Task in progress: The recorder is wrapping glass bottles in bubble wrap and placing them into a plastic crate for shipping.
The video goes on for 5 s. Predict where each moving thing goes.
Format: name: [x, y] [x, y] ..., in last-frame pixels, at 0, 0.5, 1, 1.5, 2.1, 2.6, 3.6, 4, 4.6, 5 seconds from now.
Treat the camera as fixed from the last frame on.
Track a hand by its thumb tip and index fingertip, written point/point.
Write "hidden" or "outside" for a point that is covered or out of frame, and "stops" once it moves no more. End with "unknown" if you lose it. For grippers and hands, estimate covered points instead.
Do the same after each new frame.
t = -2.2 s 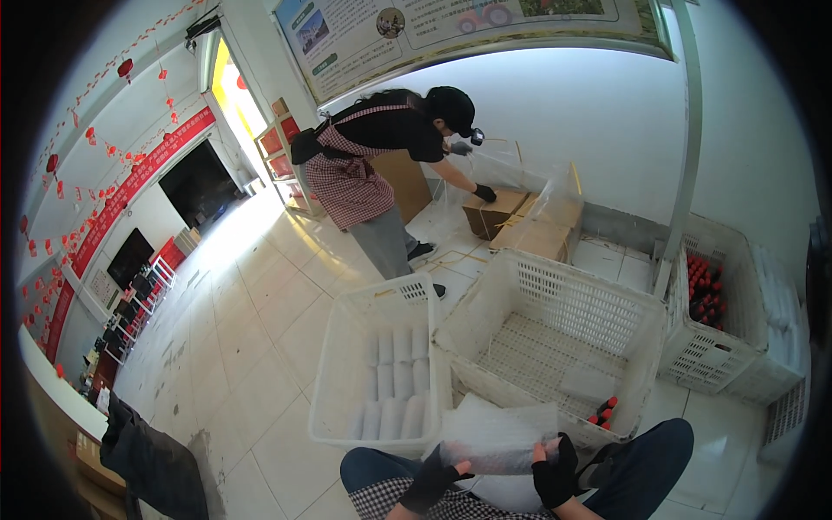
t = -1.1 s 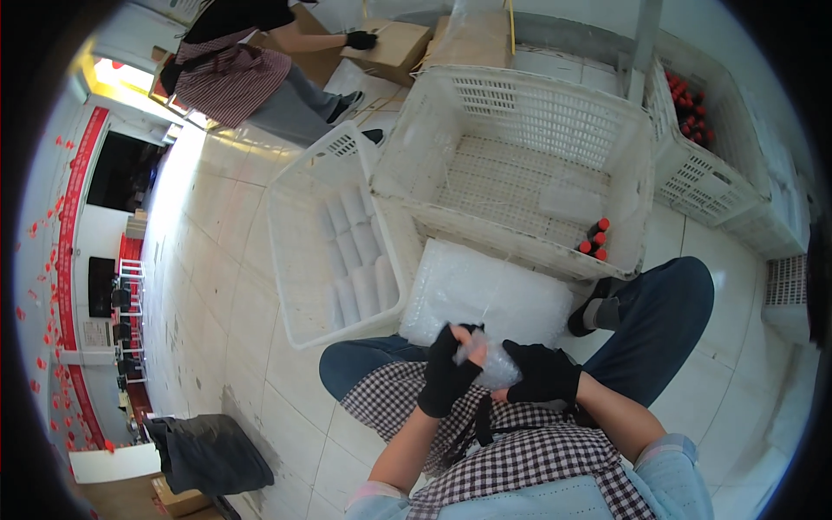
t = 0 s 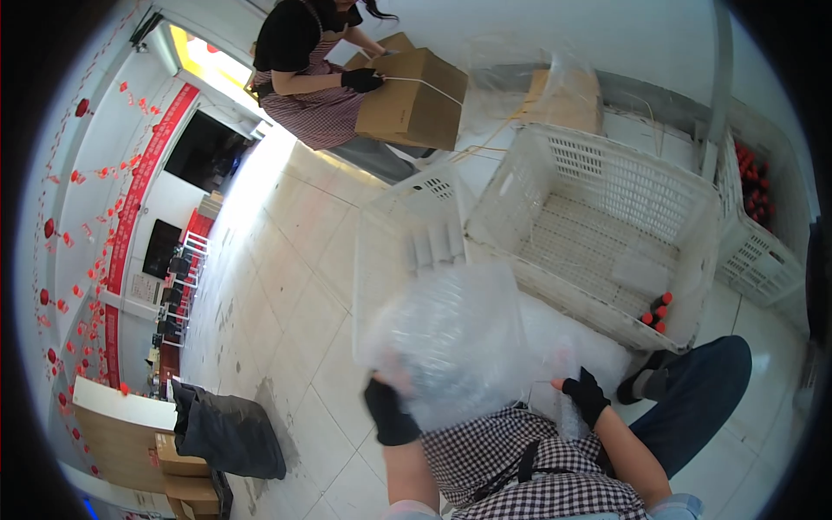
red-capped glass bottle: [568, 390] [566, 401] [552, 406] [557, 404] [550, 390] [589, 397] [604, 350] hidden hidden hidden
bubble wrap bag: [568, 390] [566, 401] [552, 406] [557, 404] [550, 390] [589, 397] [604, 350] hidden hidden hidden
bubble wrap bag: [449, 344] [530, 340] [544, 350] [533, 358] [546, 363] [537, 334] [582, 359] [563, 329] [574, 319] [562, 316]
left hand: [398, 367]/[398, 363] [542, 386]/[545, 362] [528, 387]/[525, 379] [538, 388]/[537, 375] [494, 350]/[499, 371] [545, 395]/[540, 379] [536, 379]/[532, 364] [525, 320]/[520, 303] [524, 331]/[525, 313] [503, 305]/[508, 288]
right hand: [557, 383]/[563, 368] [554, 416]/[554, 378] [539, 422]/[544, 374] [546, 411]/[546, 378] [552, 410]/[562, 378] [597, 374]/[576, 364] [580, 337]/[582, 323] [547, 322]/[560, 295] [542, 345]/[547, 323] [553, 354]/[556, 330]

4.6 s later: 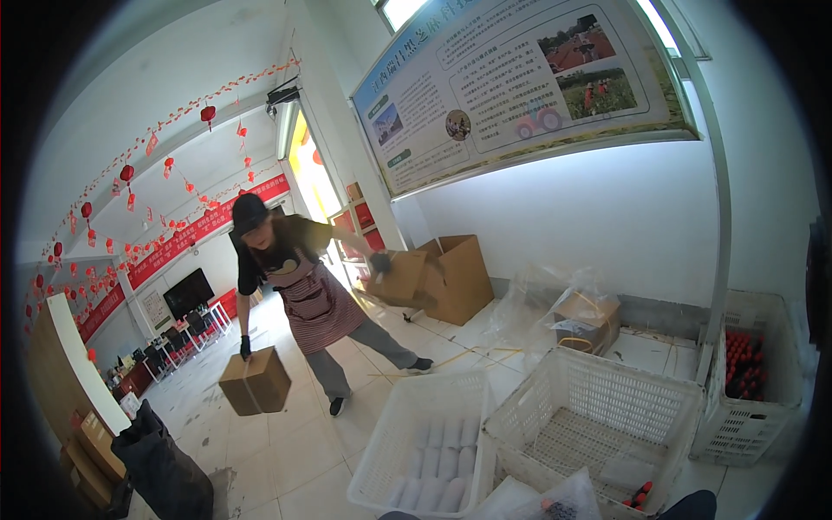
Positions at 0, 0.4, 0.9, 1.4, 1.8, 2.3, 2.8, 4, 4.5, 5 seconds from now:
bubble wrap bag: [562, 500] [551, 498] [535, 468] [542, 481] [529, 496] [531, 518] outside outside outside outside
bubble wrap bag: hidden hidden hidden hidden hidden hidden hidden [413, 489] outside outside
left hand: [519, 502]/[522, 490] [507, 480]/[512, 471] [470, 499]/[492, 491] outside/[490, 519] outside outside outside [395, 519]/[389, 505] outside outside
right hand: outside/[535, 509] outside/[541, 515] [572, 513]/[603, 486] outside outside outside outside outside outside outside

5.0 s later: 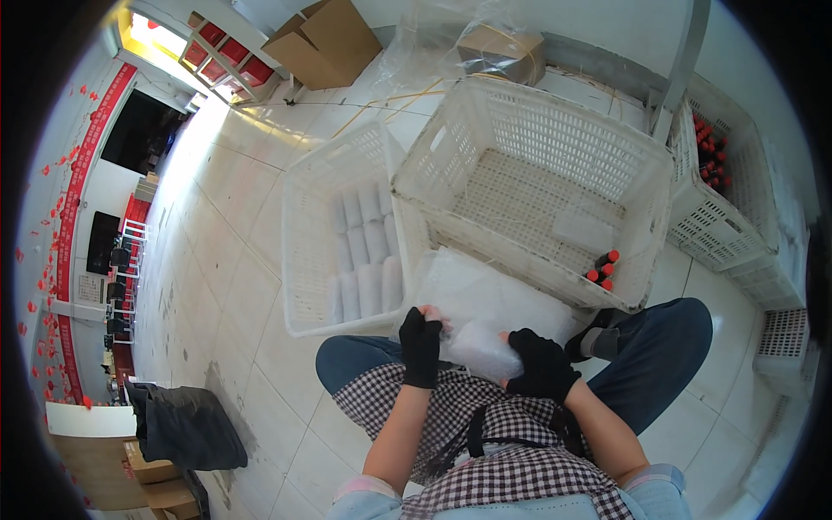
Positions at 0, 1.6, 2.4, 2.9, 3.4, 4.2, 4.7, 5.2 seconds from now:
red-capped glass bottle: [491, 354] [508, 312] [494, 301] [502, 333] [478, 339] [482, 346] [460, 356] [455, 362]
bubble wrap bag: [491, 354] [508, 312] [494, 301] hidden hidden hidden hidden hidden
bubble wrap bag: [474, 312] [482, 305] [535, 316] [515, 330] [492, 269] [471, 313] [457, 348] [455, 362]
left hand: [439, 313]/[433, 313] [499, 398]/[503, 377] [525, 427]/[530, 412] [452, 322]/[458, 299] [430, 343]/[440, 310] [448, 355]/[426, 325] [429, 345]/[421, 334] [377, 355]/[421, 303]
right hand: [505, 385]/[509, 334] [497, 327]/[483, 315] [466, 303]/[465, 309] [523, 338]/[521, 322] [506, 343]/[514, 324] [518, 317]/[529, 312] [476, 378]/[455, 343] [479, 376]/[443, 333]

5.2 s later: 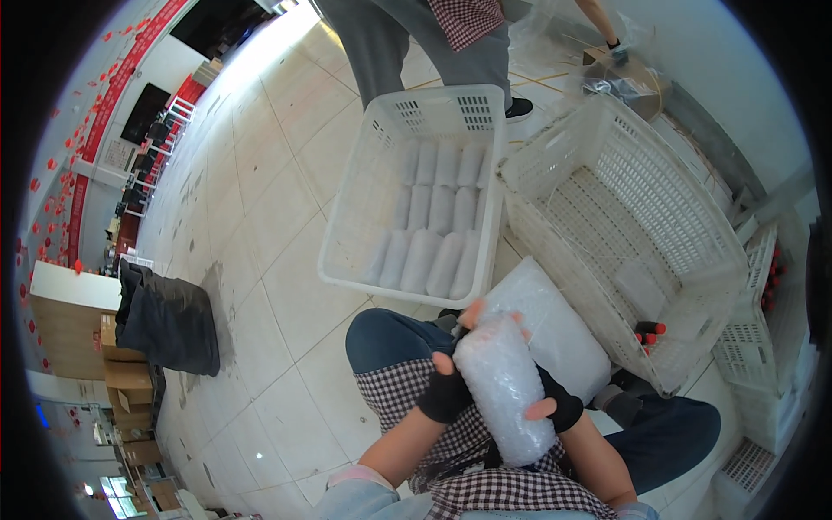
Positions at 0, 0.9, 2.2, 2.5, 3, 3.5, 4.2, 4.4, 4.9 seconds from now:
red-capped glass bottle: hidden [646, 297] [581, 373] [562, 390] [536, 409] [536, 438] [594, 415] [565, 396] [570, 392]
bubble wrap bag: [553, 325] [553, 325] [553, 325] [553, 325] [553, 325] [553, 325] [523, 340] stops
left hand: [429, 354]/[488, 309] [465, 205]/[461, 201] [587, 402]/[592, 394] [549, 412]/[552, 414] [553, 401]/[560, 388] [546, 408]/[560, 400] [524, 366]/[521, 359] [497, 346]/[497, 352] [520, 388]/[516, 389]
right hand: [528, 413]/[498, 349] [664, 305]/[666, 295] [626, 400]/[627, 357] [584, 409]/[569, 395] [540, 445]/[562, 422] [561, 458]/[536, 442] [615, 427]/[604, 407] [584, 410]/[580, 389] [569, 415]/[587, 395]

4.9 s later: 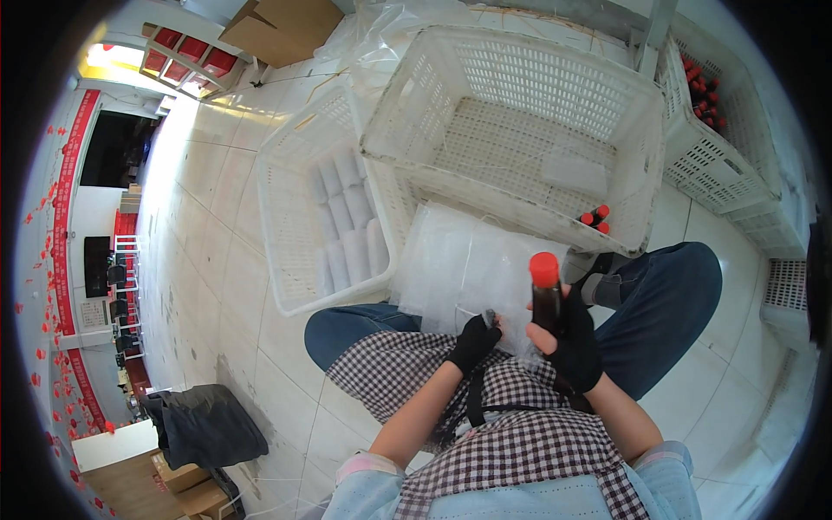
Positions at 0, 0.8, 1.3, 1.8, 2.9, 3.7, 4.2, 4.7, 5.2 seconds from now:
red-capped glass bottle: [546, 302] [509, 312] [493, 293] [445, 248] [487, 278] [499, 304] [481, 295] [491, 310] [481, 310]
bubble wrap bag: [481, 279] [409, 255] [439, 281] [512, 269] [486, 220] [515, 247] [454, 253] [485, 294] [474, 298]
left hand: [500, 320]/[499, 324] [456, 282]/[433, 263] [484, 308]/[485, 283] [520, 360]/[548, 333] [443, 287]/[444, 272] [449, 314]/[440, 304] [439, 297]/[432, 286] [443, 319]/[437, 306] [440, 311]/[430, 300]
right hand: [529, 322]/[543, 294] [502, 336]/[506, 292] [505, 317]/[505, 304] [545, 291]/[525, 274] [502, 296]/[502, 267] [516, 271]/[526, 271] [505, 282]/[521, 276] [514, 277]/[523, 272] [513, 291]/[530, 283]

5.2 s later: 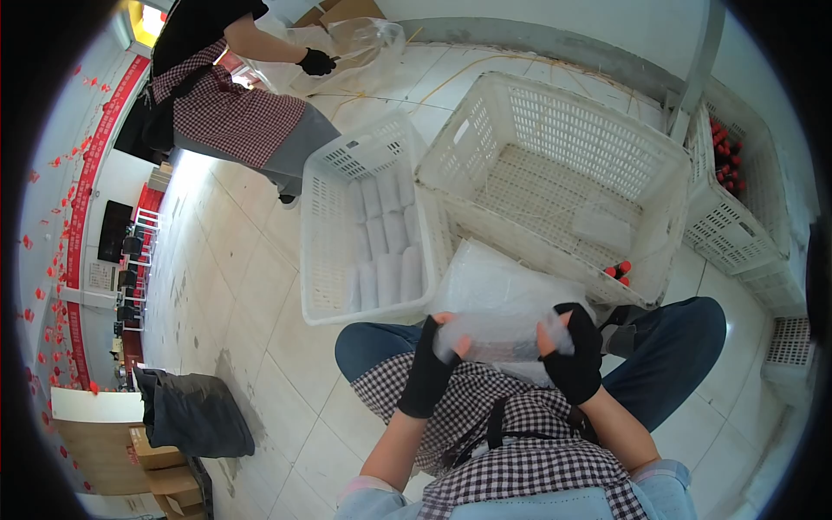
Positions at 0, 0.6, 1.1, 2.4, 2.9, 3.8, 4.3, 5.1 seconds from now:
red-capped glass bottle: [502, 347] [491, 360] [618, 322] [520, 338] [541, 334] [521, 339] [553, 294] [505, 323]
bubble wrap bag: [502, 333] [489, 357] [618, 322] [520, 338] [541, 334] [521, 339] [553, 294] [505, 323]
bubble wrap bag: [507, 279] [507, 279] [513, 312] [479, 308] [370, 255] [486, 291] [514, 310] [541, 334]
left hand: [470, 341]/[461, 330] [456, 330]/[469, 331] [543, 357]/[536, 341] [434, 322]/[446, 324] [392, 326]/[384, 310] [527, 345]/[530, 327] [539, 409]/[544, 383] [554, 426]/[566, 414]
right hand: [541, 329]/[556, 323] [507, 388]/[505, 343] [611, 332]/[624, 296] [513, 329]/[537, 308] [529, 346]/[552, 311] [524, 353]/[522, 333] [538, 286]/[543, 273] [496, 302]/[494, 295]

